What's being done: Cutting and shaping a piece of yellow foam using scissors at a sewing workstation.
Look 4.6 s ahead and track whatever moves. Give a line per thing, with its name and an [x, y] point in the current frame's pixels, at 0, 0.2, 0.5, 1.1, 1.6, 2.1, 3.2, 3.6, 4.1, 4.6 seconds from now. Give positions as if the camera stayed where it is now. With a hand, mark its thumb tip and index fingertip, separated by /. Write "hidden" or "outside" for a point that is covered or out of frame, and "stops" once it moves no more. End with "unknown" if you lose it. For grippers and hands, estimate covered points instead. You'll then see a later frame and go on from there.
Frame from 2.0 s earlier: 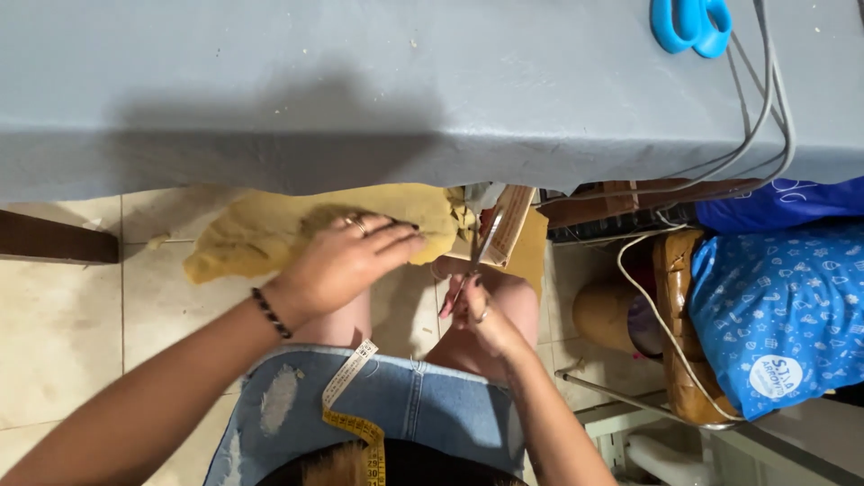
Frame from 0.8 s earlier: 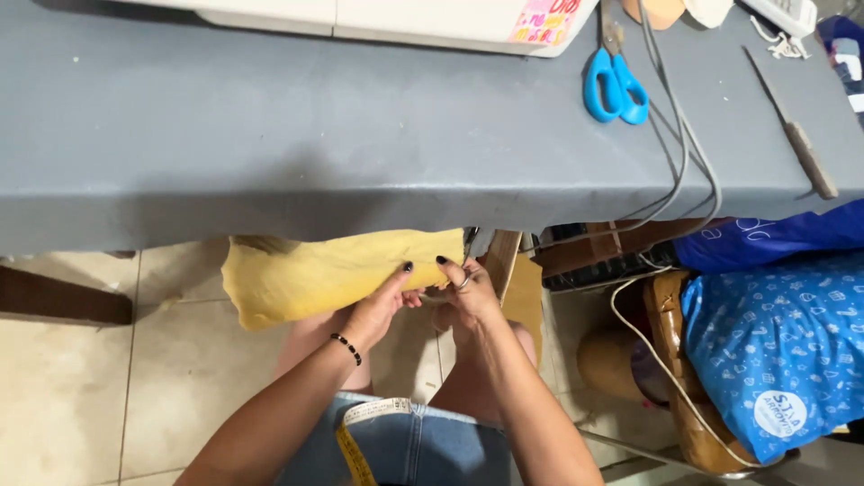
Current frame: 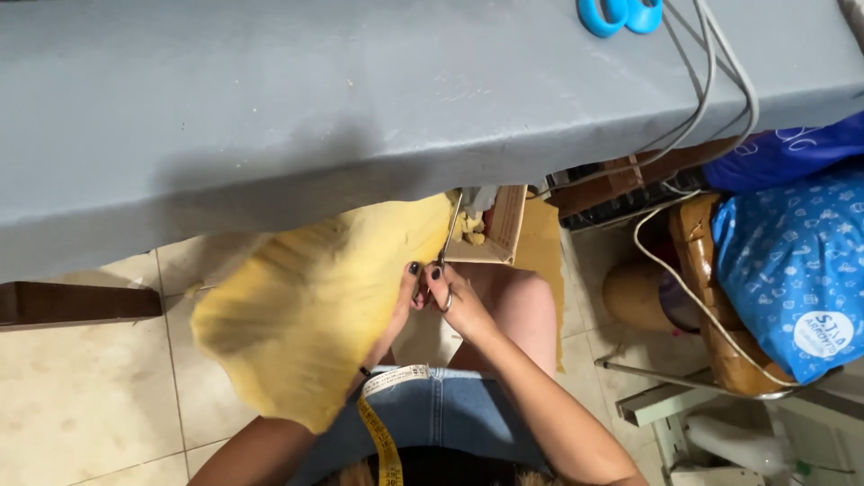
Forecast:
yellow foam sheet: [321, 297] [330, 297] [318, 289] [308, 293] [307, 296] [303, 284] [308, 271] [304, 271] [319, 264] [329, 261]
metal scissors: [444, 254] [441, 261] [446, 271] [442, 259] [438, 262] [450, 276] [448, 269] [456, 275] [453, 279] [468, 273]
left hand: [415, 264]/[396, 255] [421, 267]/[406, 272] [421, 268]/[411, 294] [409, 273]/[407, 306] [393, 294]/[413, 299] [389, 297]/[399, 302] [392, 299]/[381, 329] [377, 297]/[359, 337] [378, 302]/[375, 331] [370, 300]/[372, 322]
right hand: [430, 267]/[419, 286] [426, 268]/[425, 296] [440, 277]/[431, 289] [427, 277]/[427, 292] [417, 288]/[424, 300] [444, 298]/[442, 309] [429, 291]/[434, 309] [456, 298]/[448, 307] [434, 298]/[440, 309] [459, 304]/[461, 312]

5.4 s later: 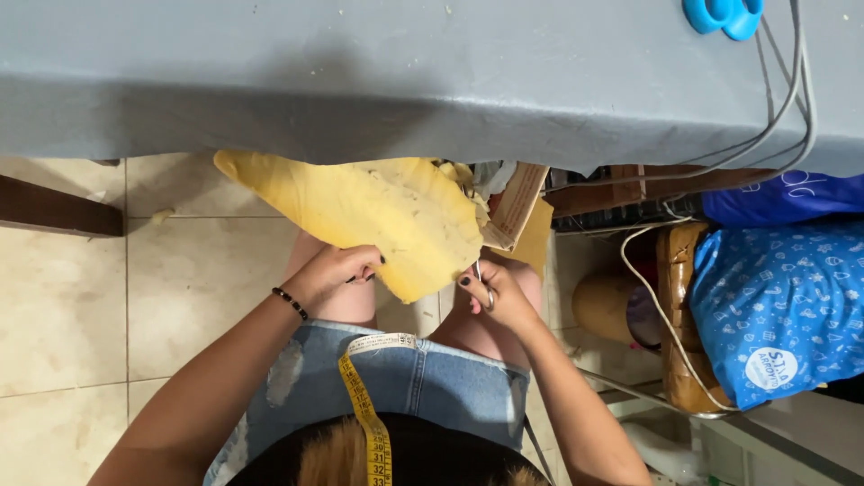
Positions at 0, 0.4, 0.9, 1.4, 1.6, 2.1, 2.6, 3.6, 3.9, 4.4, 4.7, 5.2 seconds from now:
yellow foam sheet: [367, 216] [371, 217] [373, 213] [345, 207] [339, 210] [334, 205] [327, 206] [315, 213] [312, 224] [315, 230] [314, 235] [321, 232]
metal scissors: [478, 265] [483, 265] [478, 259] [470, 253] [462, 257] [461, 265] [450, 251] [458, 241] [441, 260] [438, 246] [435, 258] [442, 233]
left hand: [381, 261]/[366, 270] [378, 263]/[363, 269] [379, 256]/[368, 261] [379, 259]/[363, 270] [380, 253]/[365, 269] [378, 248]/[366, 268] [378, 245]/[373, 269] [389, 245]/[391, 270] [397, 237]/[396, 257] [416, 233]/[406, 256] [406, 235]/[398, 256] [402, 228]/[407, 211]
right hand: [461, 277]/[464, 286] [475, 300]/[476, 290] [461, 284]/[464, 289] [455, 289]/[459, 289] [445, 283]/[451, 293] [448, 295]/[452, 294] [428, 269]/[430, 281] [437, 268]/[435, 279] [428, 280]/[420, 292] [416, 257]/[415, 279] [416, 278]/[415, 291] [424, 251]/[416, 281]

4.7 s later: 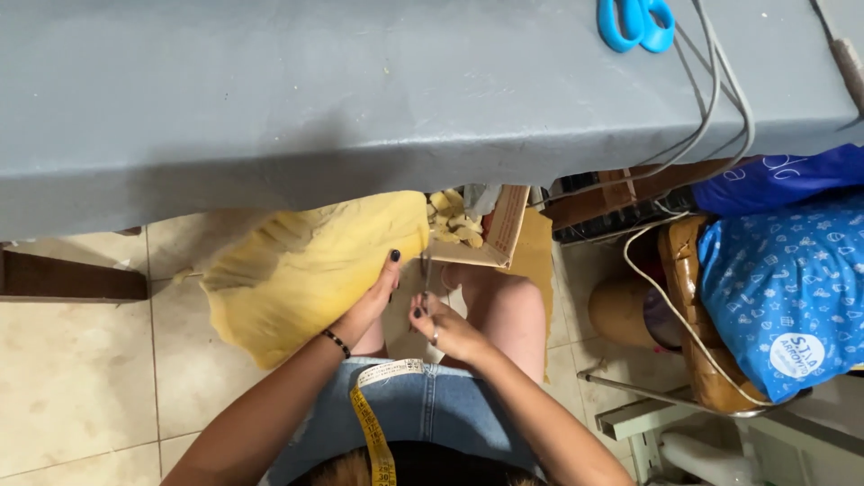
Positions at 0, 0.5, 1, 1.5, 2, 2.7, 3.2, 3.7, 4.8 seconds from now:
yellow foam sheet: [313, 273] [321, 270] [316, 261] [310, 262] [298, 267] [310, 256] [325, 257] [327, 270] [322, 259]
metal scissors: [427, 281] [430, 256] [437, 271] [435, 272] [453, 260] [439, 275] [448, 255] [444, 263] [449, 274]
left hand: [399, 262]/[395, 284] [397, 257]/[400, 240] [401, 272]/[389, 250] [408, 264]/[398, 252] [411, 274]/[391, 257] [390, 282]/[363, 260] [411, 275]/[390, 246] [419, 285]/[409, 262] [387, 302]/[380, 316]
right hand: [409, 302]/[412, 315] [414, 275]/[411, 305] [431, 292]/[420, 310] [439, 286]/[415, 319] [456, 262]/[427, 293] [436, 291]/[418, 311] [432, 263]/[430, 290] [429, 275]/[420, 293] [429, 297]/[433, 306]

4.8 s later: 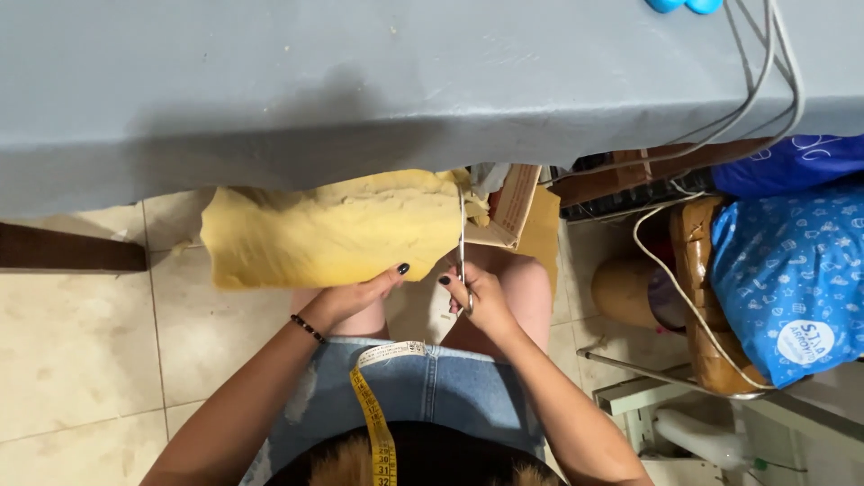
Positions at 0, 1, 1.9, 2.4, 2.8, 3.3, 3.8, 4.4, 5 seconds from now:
yellow foam sheet: [331, 236] [349, 225] [333, 222] [334, 230] [331, 239] stops
metal scissors: [462, 254] [463, 259] [451, 258] [442, 260] [445, 254] [437, 262] [437, 248] [456, 247] [460, 251]
left hand: [397, 282]/[391, 296] [387, 268]/[390, 279] [395, 259]/[400, 277] [402, 263]/[404, 277] [410, 256]/[415, 270] [416, 250]/[411, 261] [419, 257]/[407, 232] [423, 274]/[412, 251] [417, 238]/[398, 280]
right hand: [441, 277]/[445, 285] [443, 283]/[449, 290] [428, 278]/[432, 288] [423, 289]/[427, 286] [425, 267]/[421, 282] [414, 285]/[420, 289] [418, 268]/[413, 285] [449, 259]/[433, 281] [452, 273]/[453, 298]

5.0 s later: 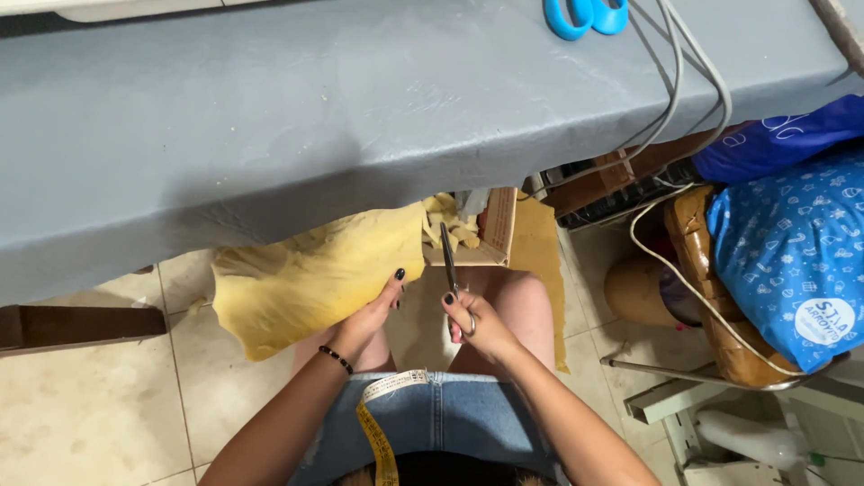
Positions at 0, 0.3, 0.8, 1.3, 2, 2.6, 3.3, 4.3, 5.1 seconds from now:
yellow foam sheet: [319, 277] [323, 274] [340, 267] [344, 260] [347, 258] [344, 267] [360, 271] [355, 281] [351, 285]
metal scissors: [450, 273] [442, 297] [445, 267] [467, 268] [448, 275] [466, 263] [494, 246] [442, 264] [435, 279]
left hand: [399, 266]/[388, 308] [416, 281]/[400, 312] [422, 288]/[409, 308] [415, 282]/[402, 309] [408, 289]/[397, 311] [421, 302]/[407, 284] [210, 309]/[267, 295] [310, 312]/[303, 302] [297, 318]/[291, 309]
right hand: [444, 295]/[448, 319] [439, 316]/[440, 335] [429, 278]/[433, 300] [462, 293]/[458, 309] [430, 286]/[431, 301] [449, 280]/[442, 288] [464, 271]/[466, 256] [431, 287]/[426, 299] [428, 295]/[419, 307]

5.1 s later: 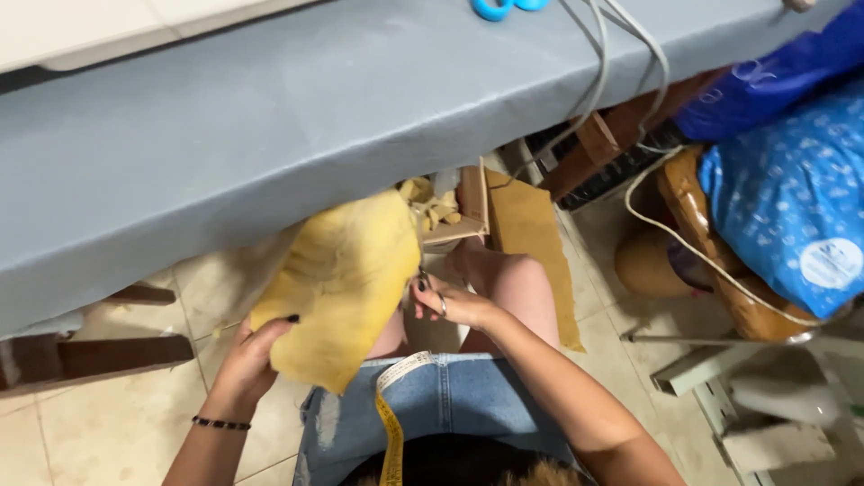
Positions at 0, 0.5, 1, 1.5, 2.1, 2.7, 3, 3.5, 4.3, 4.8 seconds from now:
yellow foam sheet: [340, 283] [337, 284] [351, 276] [352, 275] [360, 270] [319, 244] [343, 240] [344, 250] [332, 252] [329, 248]
metal scissors: [421, 267] [419, 255] [419, 258] [423, 253] [420, 259] [436, 256] [428, 269] [422, 262] [415, 261] [417, 255]
left hand: [292, 320]/[286, 313] [292, 316]/[290, 304] [321, 309]/[313, 297] [329, 304]/[322, 291] [341, 307]/[333, 283] [296, 261]/[311, 245] [360, 266]/[336, 244] [346, 263]/[338, 252] [367, 281]/[357, 266] [365, 273]/[350, 258]
right hand: [415, 283]/[412, 297] [403, 271]/[409, 290] [411, 273]/[409, 296] [414, 267]/[418, 290] [403, 269]/[400, 286] [428, 272]/[417, 282] [424, 295]/[418, 302] [411, 288]/[420, 296] stops

